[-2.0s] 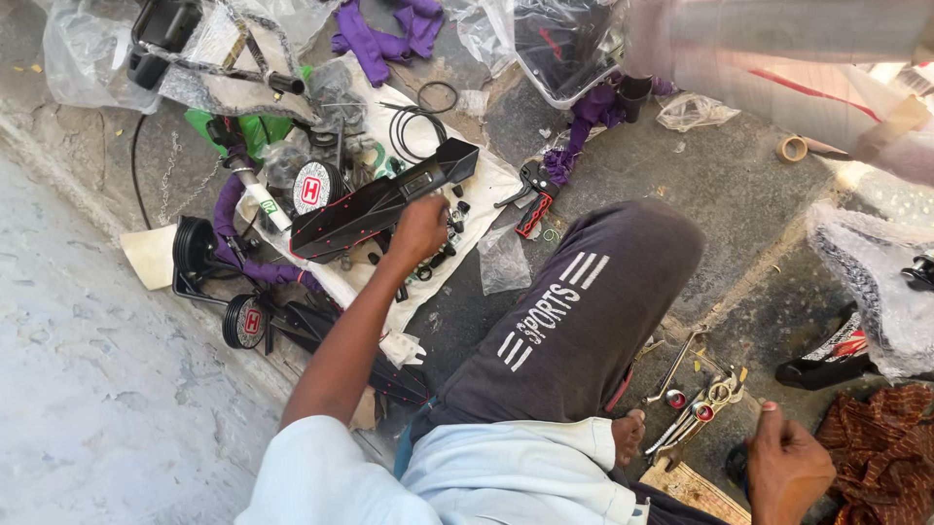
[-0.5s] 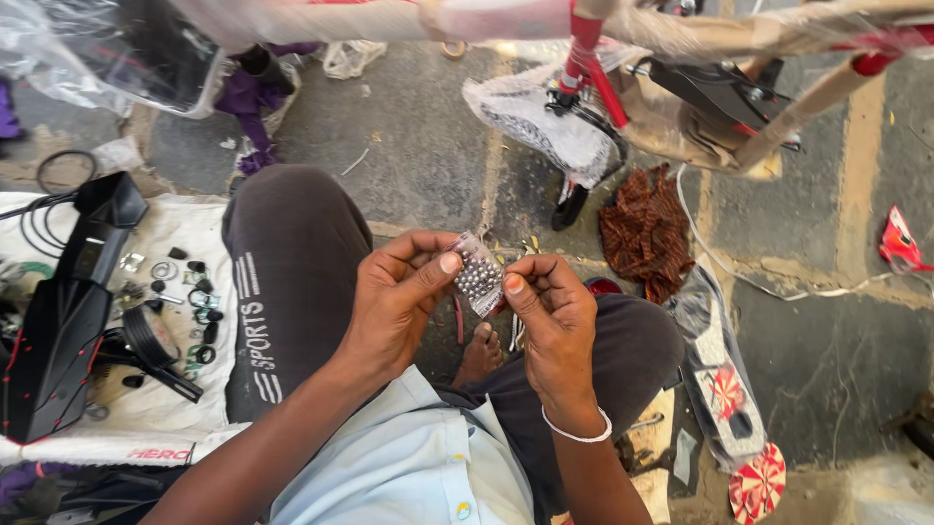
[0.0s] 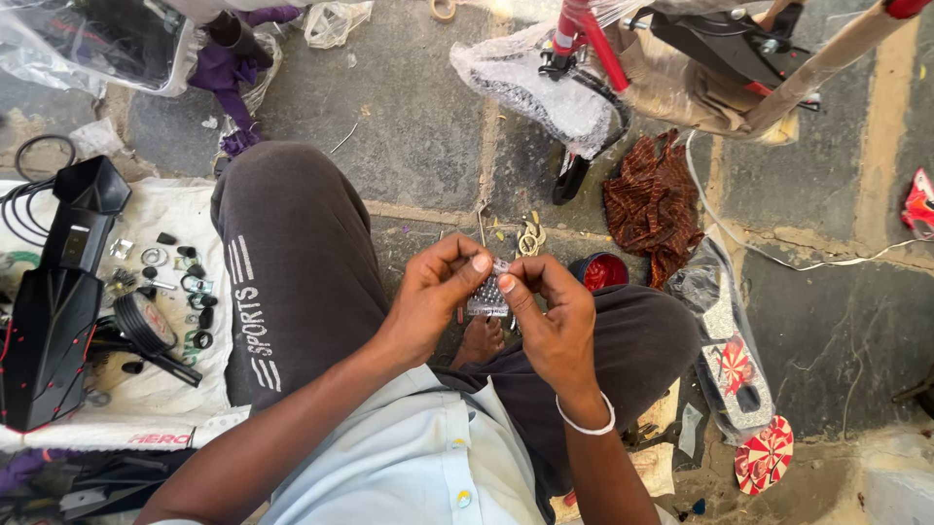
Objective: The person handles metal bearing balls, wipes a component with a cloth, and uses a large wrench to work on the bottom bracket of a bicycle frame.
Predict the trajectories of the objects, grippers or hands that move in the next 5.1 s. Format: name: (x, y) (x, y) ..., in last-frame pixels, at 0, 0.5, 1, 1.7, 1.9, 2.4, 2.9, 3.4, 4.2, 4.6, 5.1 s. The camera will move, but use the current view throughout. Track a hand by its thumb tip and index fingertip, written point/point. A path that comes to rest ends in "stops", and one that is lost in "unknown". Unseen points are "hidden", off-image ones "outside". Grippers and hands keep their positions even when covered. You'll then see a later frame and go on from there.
small clear packet of bearing balls: (489, 289) (495, 273) (488, 281) (177, 99) (211, 91) (268, 79) (345, 92) (365, 91) (376, 92) (391, 144) (430, 168)
short thin metal wire: (344, 139) (344, 139) (344, 139) (367, 116) (374, 109) (391, 91) (374, 80) (379, 81) (388, 83) (485, 116) (358, 66)
left hand: (486, 256)/(491, 266) (491, 280)/(497, 263) (496, 273)/(501, 272) (157, 56)/(173, 67) (178, 50)/(211, 61) (254, 43)/(280, 40) (340, 63)/(361, 56) (353, 75)/(375, 63) (374, 80)/(367, 83) (402, 124)/(406, 135) (443, 155)/(438, 174)
right hand: (503, 279)/(507, 272) (528, 259)/(519, 240) (518, 275)/(514, 274) (318, 156)/(309, 130) (325, 175)/(322, 154) (391, 111)/(391, 103) (375, 88)/(377, 78) (363, 91)/(370, 78) (388, 89)/(398, 88) (455, 106)/(452, 135) (456, 162)/(464, 157)

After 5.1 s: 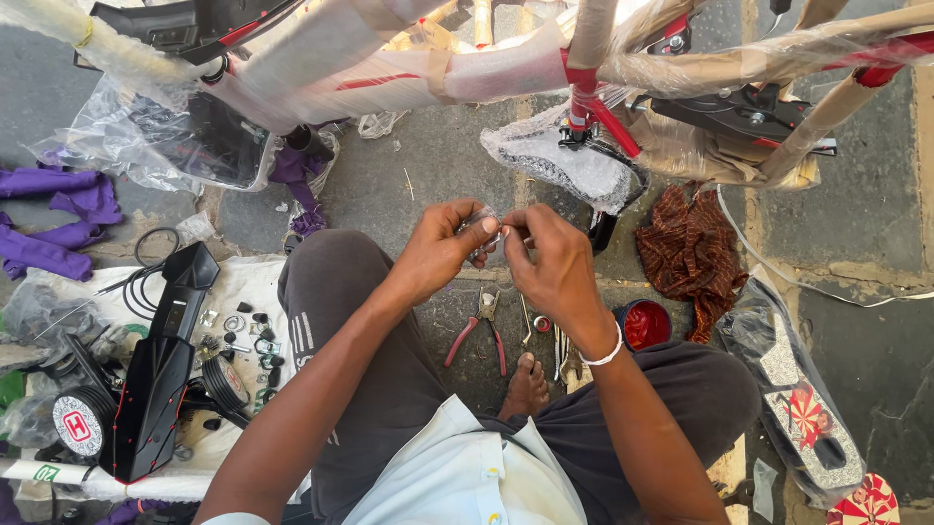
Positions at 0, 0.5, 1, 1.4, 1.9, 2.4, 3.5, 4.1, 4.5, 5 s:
small clear packet of bearing balls: (487, 233) (509, 249) (508, 256) (524, 276) (518, 294) (518, 298) (503, 300) (492, 285) stops
left hand: (497, 222)/(495, 237) (506, 228)/(507, 242) (518, 243)/(510, 259) (517, 259)/(536, 251) (488, 280)/(506, 287) (491, 280)/(503, 291) (499, 297)/(503, 304) (470, 277)/(482, 284) (454, 276)/(467, 285) (493, 293)/(503, 292)
right hand: (510, 226)/(517, 220) (535, 256)/(532, 240) (619, 203)/(604, 241) (533, 269)/(512, 255) (532, 294)/(537, 289) (535, 299)/(534, 289) (513, 319)/(519, 293) (527, 282)/(529, 283) (498, 284)/(497, 283) (543, 283)/(513, 287)

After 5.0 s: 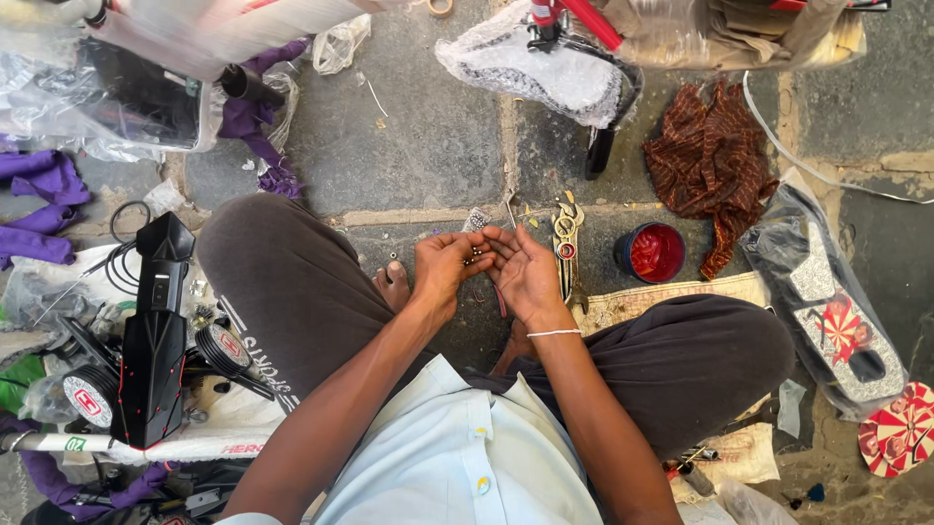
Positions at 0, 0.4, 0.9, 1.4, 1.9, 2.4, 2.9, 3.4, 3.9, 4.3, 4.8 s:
handful of loose steel bearing balls: (474, 255) (481, 259) (499, 255) (493, 254) (482, 260) (494, 258) (494, 258) (494, 257) (491, 260) (494, 259) (484, 259)
left hand: (469, 241)/(479, 240) (473, 256)/(483, 249) (481, 251)/(487, 245) (473, 252)/(482, 241) (475, 253)/(484, 242) (475, 258)/(486, 245) stops
right hand: (523, 225)/(490, 232) (516, 231)/(484, 237) (526, 230)/(494, 236) (540, 230)/(510, 234) (520, 238)/(504, 233) (520, 234)/(492, 238) (530, 233)/(504, 236) (526, 233)/(500, 237) (520, 235)/(495, 240) (522, 235)/(498, 240) (520, 223)/(506, 245)

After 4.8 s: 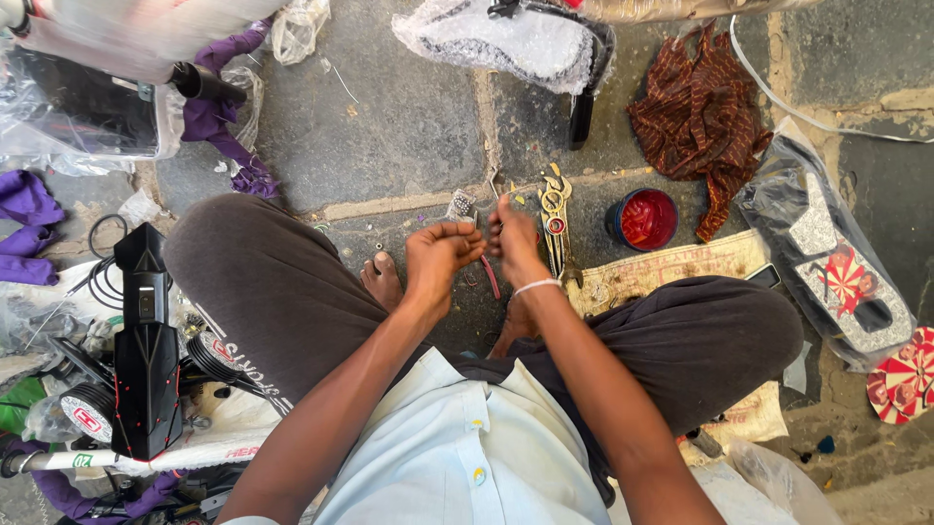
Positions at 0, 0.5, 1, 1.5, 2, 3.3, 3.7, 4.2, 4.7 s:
metal bearing cup with red grease: (537, 233) (534, 230) (472, 205) (476, 210) stops
left hand: (463, 238)/(471, 228) (449, 206)/(467, 219) (448, 193)/(456, 210) (458, 197)/(470, 206) (461, 200)/(474, 208) stops
right hand: (503, 199)/(492, 222) (537, 251)/(548, 222) (475, 222)/(480, 190) (506, 210)/(500, 202) (489, 216)/(473, 201) (506, 257)/(477, 214) (506, 252)/(474, 207) (507, 255)/(472, 216) (518, 256)/(474, 217)

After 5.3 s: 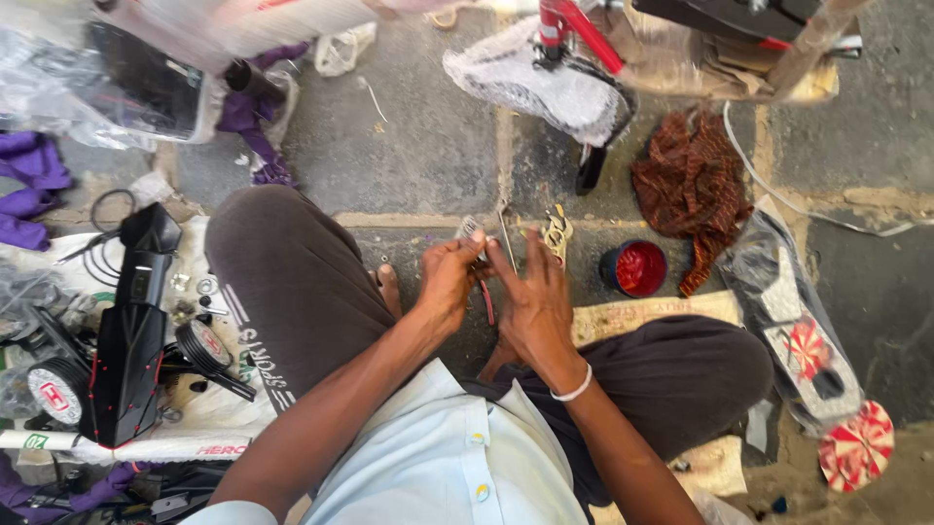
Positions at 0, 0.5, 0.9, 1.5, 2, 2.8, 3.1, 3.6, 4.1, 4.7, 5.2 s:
small clear packet of bearing balls: (467, 229) (467, 229) (467, 229) (470, 235) (503, 242) (522, 251) (541, 247) (554, 248) (558, 247) (520, 256) (517, 257)
metal bearing cup with red grease: (483, 251) (508, 211) (504, 238) (500, 271) (500, 271) (500, 271) (500, 271) hidden hidden hidden hidden
handful of loose steel bearing balls: (461, 259) (446, 253) (427, 257) hidden hidden (470, 272) (465, 269) hidden hidden (475, 249) (476, 248)
left hand: (476, 236)/(484, 249) (433, 221)/(451, 234) (398, 222)/(431, 234) (459, 240)/(456, 236) (494, 261)/(494, 252) (462, 225)/(490, 247) (453, 241)/(476, 253) (483, 252)/(499, 250) (490, 245)/(507, 249) (448, 217)/(498, 237) (446, 217)/(496, 237)
right hand: (522, 294)/(501, 243) (499, 220)/(522, 184) (466, 256)/(480, 229) (485, 232)/(498, 206) (515, 229)/(526, 208) (531, 243)/(523, 228) (549, 237)/(544, 224) (565, 239)/(559, 229) (570, 240)/(561, 230) (530, 255)/(529, 238) (527, 258)/(528, 241)

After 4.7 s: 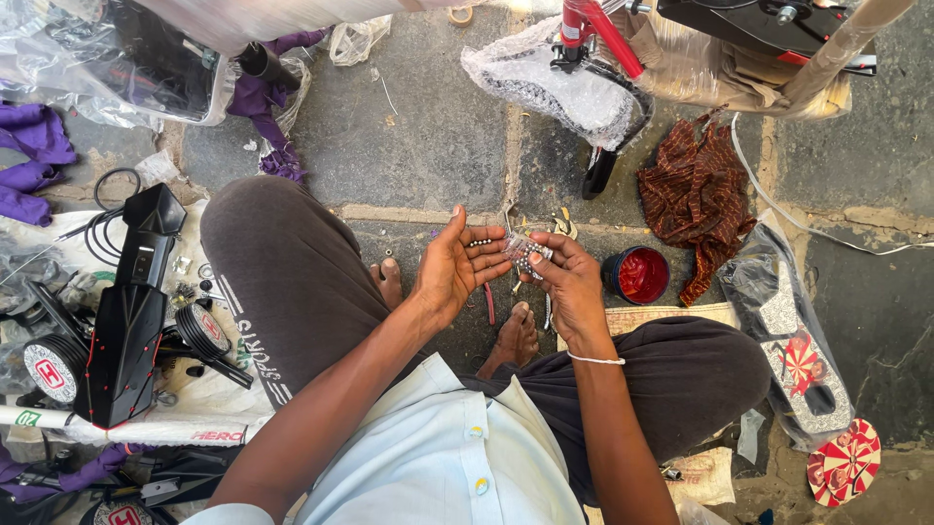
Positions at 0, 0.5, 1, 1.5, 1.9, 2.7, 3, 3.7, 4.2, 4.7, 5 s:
small clear packet of bearing balls: (527, 254) (525, 255) (522, 258) (519, 258) (519, 259) (521, 260) (520, 260) (521, 259) (522, 258) (549, 251) (605, 264)
handful of loose steel bearing balls: (479, 244) (479, 243) (481, 242) (480, 243) (484, 252) (484, 255) stops
right hand: (533, 254)/(533, 236) (530, 257)/(532, 240) (527, 258)/(529, 242) (524, 259)/(526, 244) (526, 259)/(526, 244) (527, 259)/(528, 246) (530, 257)/(529, 247) (530, 257)/(532, 247) (530, 256)/(532, 245) (552, 258)/(547, 234) (611, 262)/(617, 253)

